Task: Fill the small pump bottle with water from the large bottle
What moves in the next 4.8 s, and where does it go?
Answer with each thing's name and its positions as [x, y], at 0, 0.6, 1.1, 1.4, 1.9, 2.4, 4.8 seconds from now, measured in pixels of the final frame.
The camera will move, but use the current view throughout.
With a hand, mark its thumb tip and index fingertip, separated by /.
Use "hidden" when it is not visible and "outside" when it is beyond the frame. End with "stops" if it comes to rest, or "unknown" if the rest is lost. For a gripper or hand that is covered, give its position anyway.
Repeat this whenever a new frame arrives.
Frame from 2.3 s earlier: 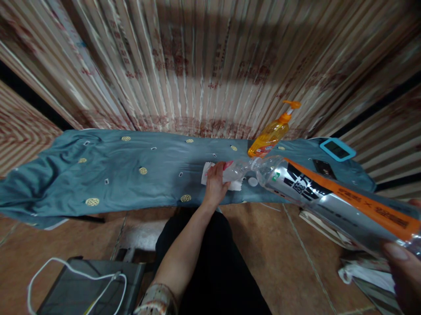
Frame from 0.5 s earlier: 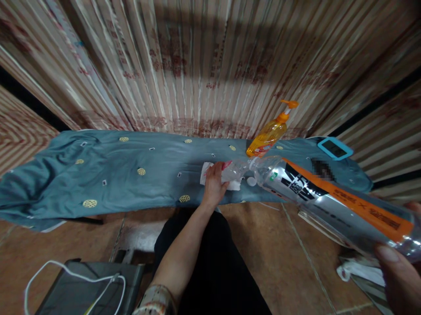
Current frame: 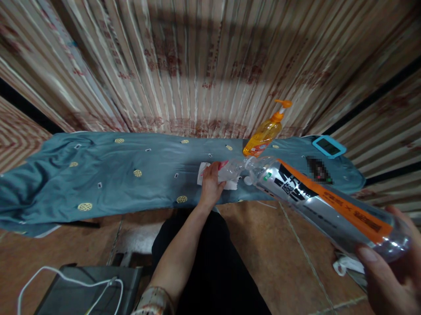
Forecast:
right hand: [350, 246]/[398, 212] [351, 246]/[395, 211] [354, 244]/[398, 210] [355, 245]/[405, 211] [351, 242]/[402, 205] [353, 246]/[409, 205] [342, 235]/[402, 198]

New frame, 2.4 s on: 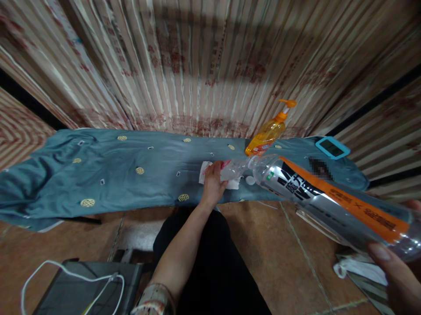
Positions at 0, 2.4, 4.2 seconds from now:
right hand: [358, 248]/[416, 207] [346, 236]/[408, 200] [360, 236]/[417, 199]

